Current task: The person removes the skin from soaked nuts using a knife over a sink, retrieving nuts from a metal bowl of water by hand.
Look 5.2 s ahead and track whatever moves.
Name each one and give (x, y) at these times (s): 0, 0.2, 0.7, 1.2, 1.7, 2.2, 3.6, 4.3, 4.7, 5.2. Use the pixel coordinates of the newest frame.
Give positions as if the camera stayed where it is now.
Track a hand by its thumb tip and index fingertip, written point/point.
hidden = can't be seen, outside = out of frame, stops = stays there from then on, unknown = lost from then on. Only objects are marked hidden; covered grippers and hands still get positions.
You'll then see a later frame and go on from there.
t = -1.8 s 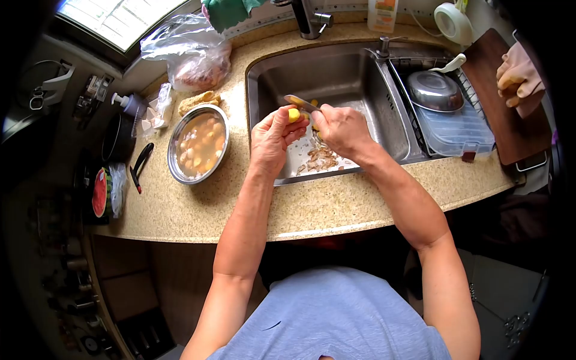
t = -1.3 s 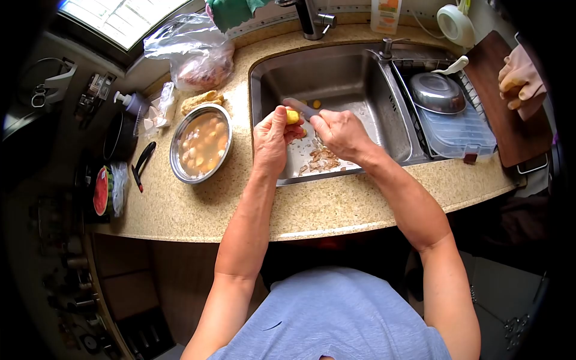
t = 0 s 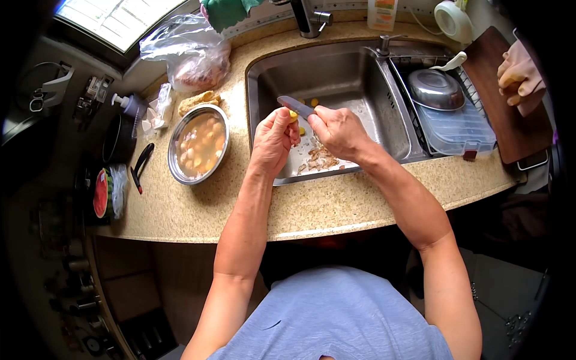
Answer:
kitchen knife: (301, 109) (302, 106) (304, 105) (305, 105) (304, 105) (304, 107) (317, 104) (317, 111) (316, 122) (315, 121)
left hand: (281, 110)/(295, 115) (283, 109)/(296, 113) (304, 120)/(300, 111) (290, 113)/(298, 109) (293, 116)/(300, 111) (301, 121)/(306, 113) (301, 120)/(300, 121) (291, 115)/(287, 105) (197, 127)/(201, 121) (217, 136)/(217, 130)
right hand: (316, 125)/(320, 130) (314, 121)/(318, 126) (319, 116)/(325, 123) (314, 116)/(320, 123) (318, 123)/(321, 127) (318, 124)/(322, 127) (323, 116)/(324, 115) (334, 118)/(328, 111) (327, 125)/(325, 122) (327, 124)/(327, 122)

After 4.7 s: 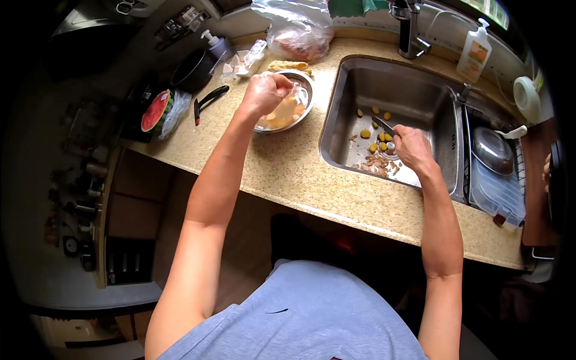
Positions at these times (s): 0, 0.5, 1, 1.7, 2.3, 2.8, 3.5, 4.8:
kitchen knife: (389, 130) (388, 128) (387, 131) (389, 117) (396, 110) (390, 106) (392, 110) (402, 112)
yellow soaked nut: hidden hidden hidden (306, 70) (383, 117) (378, 110) (382, 118) (376, 123)
left hand: (288, 86)/(293, 83) (299, 103)/(300, 98) (299, 113)/(299, 109) (305, 72)/(306, 68) (380, 118)/(384, 108) (377, 112)/(379, 104) (387, 127)/(384, 113) (375, 116)/(384, 118)
right hand: (398, 136)/(396, 133) (397, 135)/(397, 134) (396, 137)/(397, 136) (397, 126)/(395, 125) (387, 120)/(389, 119) (392, 115)/(390, 121) (386, 119)/(386, 116) (395, 123)/(390, 121)

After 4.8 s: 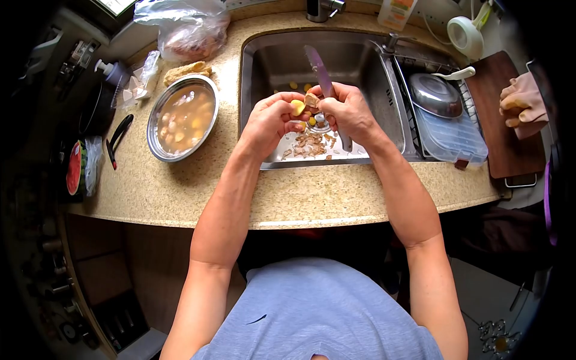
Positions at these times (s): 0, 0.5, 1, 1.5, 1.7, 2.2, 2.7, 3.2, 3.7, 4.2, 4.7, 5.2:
kitchen knife: (326, 85) (320, 88) (309, 94) (302, 101) (309, 93) (320, 86) (302, 89) (306, 90) (311, 85) (333, 82) (309, 89) (307, 88)
yellow soaked nut: (297, 107) (287, 118) (292, 119) (294, 110) (295, 106) (297, 98) (286, 91) (288, 92) (293, 96) (298, 95) (290, 92) (294, 95)
left hand: (293, 100)/(305, 98) (294, 97)/(301, 98) (295, 101)/(304, 99) (293, 95)/(296, 90) (287, 92)/(289, 84) (292, 95)/(297, 94) (286, 92)/(290, 84) (289, 92)/(290, 84) (301, 101)/(298, 90) (301, 99)/(301, 88) (285, 92)/(294, 84) (289, 94)/(297, 84)
right hand: (320, 101)/(313, 100) (317, 107)/(306, 100) (307, 109)/(305, 104) (299, 114)/(299, 100) (302, 112)/(304, 107) (310, 100)/(315, 100) (312, 101)/(318, 105) (317, 100)/(323, 107) (318, 95)/(323, 102) (321, 90)/(323, 98) (317, 97)/(325, 106) (316, 97)/(325, 105)

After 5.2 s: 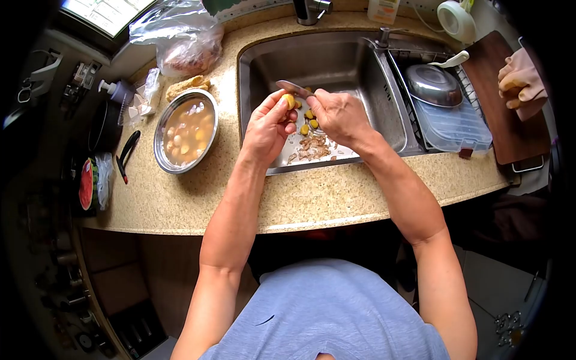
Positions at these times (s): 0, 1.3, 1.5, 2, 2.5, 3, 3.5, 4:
kitchen knife: (301, 92) (314, 82) (316, 81) (319, 81) (322, 78) (319, 76) (301, 92) (315, 81)
left hand: (283, 100)/(290, 89) (293, 100)/(299, 93) (296, 102)/(302, 94) (296, 105)/(299, 91) (295, 103)/(302, 94) (281, 96)/(284, 85) (282, 98)/(283, 85) (291, 99)/(292, 86)
right hand: (309, 100)/(320, 107) (309, 99)/(312, 101) (311, 96)/(315, 101) (309, 95)/(311, 101) (312, 93)/(315, 100) (318, 86)/(326, 87) (310, 101)/(318, 107) (308, 96)/(315, 99)

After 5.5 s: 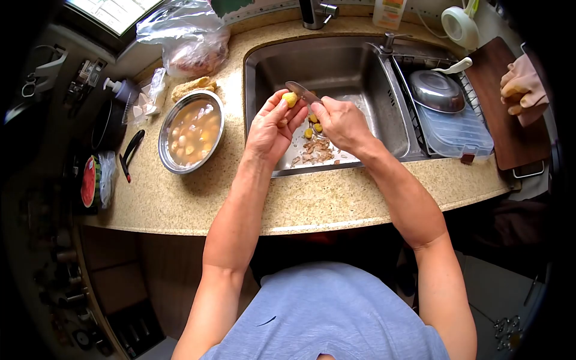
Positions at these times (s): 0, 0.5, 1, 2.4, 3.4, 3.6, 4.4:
kitchen knife: (308, 95) (308, 95) (309, 96) (311, 97) (307, 97) (312, 90) (319, 92)
left hand: (283, 101)/(288, 91) (284, 101)/(288, 90) (285, 103)/(289, 92) (295, 106)/(290, 87) (287, 101)/(286, 86) (291, 103)/(292, 87) (279, 103)/(285, 107)

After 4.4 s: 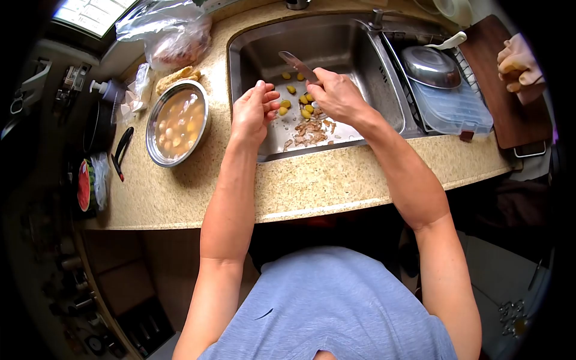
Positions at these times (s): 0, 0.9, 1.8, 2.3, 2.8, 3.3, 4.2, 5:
kitchen knife: (305, 71) (293, 69) (295, 75) (311, 62) (299, 69) (307, 64) (305, 65) (297, 71)
yellow soaked nut: hidden (284, 79) (290, 88) (284, 88) (293, 89) (283, 84) (291, 90) (289, 86)
left hand: (264, 86)/(271, 89) (275, 83)/(279, 73) (280, 82)/(284, 89) (272, 80)/(287, 80) (281, 81)/(292, 82) (275, 85)/(283, 75) (284, 87)/(293, 79) (278, 82)/(287, 77)
right hand: (310, 83)/(315, 86) (300, 80)/(306, 85) (296, 90)/(303, 92) (305, 80)/(311, 82) (298, 86)/(305, 88) (308, 78)/(311, 78) (302, 83)/(308, 85) (293, 84)/(298, 85)

